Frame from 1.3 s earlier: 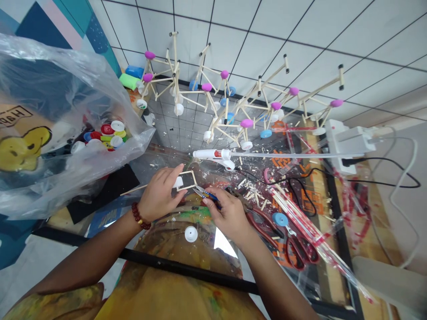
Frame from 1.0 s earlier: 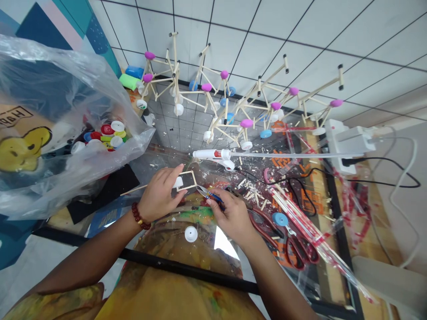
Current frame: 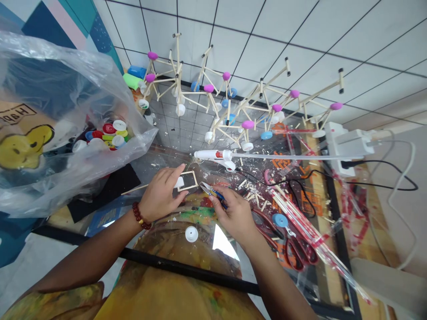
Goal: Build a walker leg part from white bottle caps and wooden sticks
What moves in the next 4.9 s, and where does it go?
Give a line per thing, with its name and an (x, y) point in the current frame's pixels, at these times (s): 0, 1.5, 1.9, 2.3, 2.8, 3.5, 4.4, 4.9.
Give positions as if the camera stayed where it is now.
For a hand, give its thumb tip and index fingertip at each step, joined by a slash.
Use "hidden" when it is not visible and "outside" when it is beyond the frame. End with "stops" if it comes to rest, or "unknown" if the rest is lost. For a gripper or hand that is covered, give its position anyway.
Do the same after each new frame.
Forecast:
small blue-handled cutters: (215, 194) (227, 207) (279, 180) (316, 181) (300, 195) stops
left hand: (184, 190)/(187, 165) (179, 185)/(177, 163) (167, 185)/(166, 166) (173, 194)/(176, 177) (165, 173)/(154, 194) (142, 171)/(135, 154) (142, 167)/(141, 154) (139, 167)/(135, 152)
right hand: (215, 197)/(212, 189) (224, 211)/(224, 198) (274, 180)/(273, 170) (311, 185)/(316, 177) (272, 203)/(272, 191) (237, 217)/(229, 209) (232, 200)/(223, 195) (240, 199)/(237, 193)

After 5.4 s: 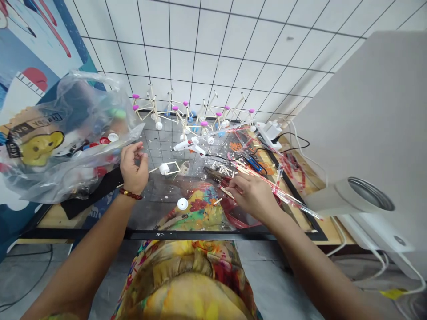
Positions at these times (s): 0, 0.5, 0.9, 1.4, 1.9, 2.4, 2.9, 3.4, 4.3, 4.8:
white bottle cap with hole: (183, 204) (183, 204) (183, 204) (183, 204) (183, 204) (202, 181) (199, 189) (204, 196) (186, 192) (183, 191)
wooden stick: (152, 171) (152, 171) (152, 171) (152, 171) (152, 171) (152, 171) (152, 171) (152, 171) (145, 171) (140, 166)
left hand: (145, 155)/(143, 143) (153, 159)/(154, 149) (154, 159)/(157, 150) (152, 158)/(154, 149) (151, 157)/(150, 146) (202, 185)/(210, 169) (201, 190)/(206, 171) (204, 197)/(212, 183) (138, 174)/(141, 177) (133, 174)/(139, 172)
right hand: (229, 185)/(232, 189) (208, 172)/(202, 168) (211, 165)/(207, 169) (216, 175)/(214, 174) (200, 184)/(203, 187) (202, 172)/(198, 185) (198, 179)/(192, 182) unknown

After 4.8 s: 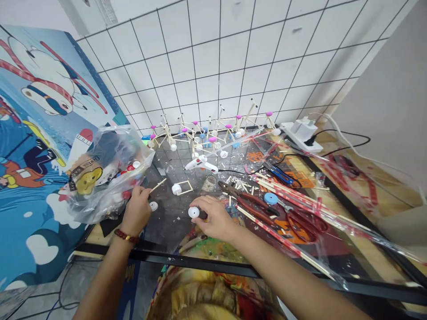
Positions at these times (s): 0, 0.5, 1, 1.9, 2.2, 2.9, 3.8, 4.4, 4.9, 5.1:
wooden stick: (152, 190) (193, 226) (197, 231) (175, 207) (175, 207) (193, 212) (162, 210) (178, 215) (181, 219) (183, 221)
large red-handled pliers: (248, 201) (248, 201) (248, 201) (248, 201) (248, 201) (248, 201) (247, 195) (213, 234) (212, 237) (215, 242)
left hand: (148, 197)/(154, 195) (197, 216)/(198, 228) (203, 224)/(205, 219) (170, 203)/(164, 195) (164, 198)/(154, 189) (181, 232)/(184, 232) (166, 222)/(169, 221) (178, 225)/(183, 226) (179, 228)/(186, 226) (181, 230)/(187, 229)
right hand: (196, 220)/(191, 212) (199, 205)/(194, 203) (197, 205)/(196, 199) (189, 217)/(191, 220) (192, 216)/(193, 224) (202, 198)/(203, 200) (244, 205)/(252, 210) (207, 251)/(210, 258) (208, 260)/(213, 266) (206, 263)/(214, 270)

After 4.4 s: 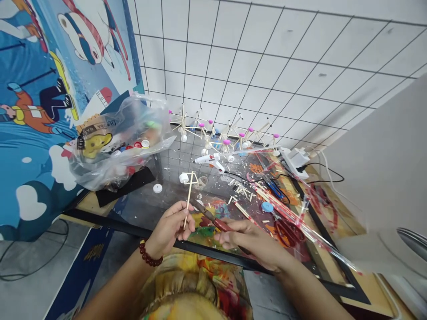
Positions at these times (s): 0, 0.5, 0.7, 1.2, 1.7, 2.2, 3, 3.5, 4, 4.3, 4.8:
wooden stick: (189, 200) (190, 205) (193, 206) (193, 206) (193, 207) (198, 205) (198, 203) (197, 206) (194, 203) stops
large red-handled pliers: (220, 223) (219, 226) (221, 230) (222, 233) (222, 232) (223, 231) (224, 229) (224, 229) (219, 226) stops
left hand: (191, 209)/(191, 211) (192, 212)/(194, 212) (194, 213)/(195, 214) (196, 211)/(196, 220) (196, 213)/(195, 222) (197, 216)/(195, 222) (199, 213)/(198, 220) (199, 212)/(200, 220) (194, 211)/(193, 218) (194, 212)/(192, 218) (192, 214)/(190, 220)
right hand: (220, 236)/(218, 243) (221, 243)/(221, 250) (220, 245)/(220, 253) (220, 248)/(237, 262) (229, 243)/(223, 241) (220, 242)/(227, 244) (222, 234)/(226, 238) (219, 239)/(225, 243) (215, 235)/(220, 237) (216, 237)/(212, 231) (214, 240)/(212, 236)

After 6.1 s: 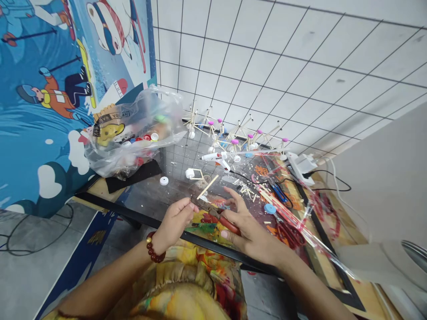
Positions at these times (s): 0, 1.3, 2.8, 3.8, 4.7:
wooden stick: (198, 198) (194, 195) (198, 197) (198, 198) (202, 181)
large red-handled pliers: (222, 219) (222, 217) (224, 220) (225, 221) (225, 199)
left hand: (197, 204)/(195, 214) (194, 199)/(194, 210) (198, 203)/(195, 211) (200, 202)/(201, 211) (204, 183)/(202, 193)
right hand: (222, 231)/(227, 233) (219, 225)/(220, 225) (220, 226)/(223, 228) (220, 230)/(223, 231) (232, 207)/(224, 205)

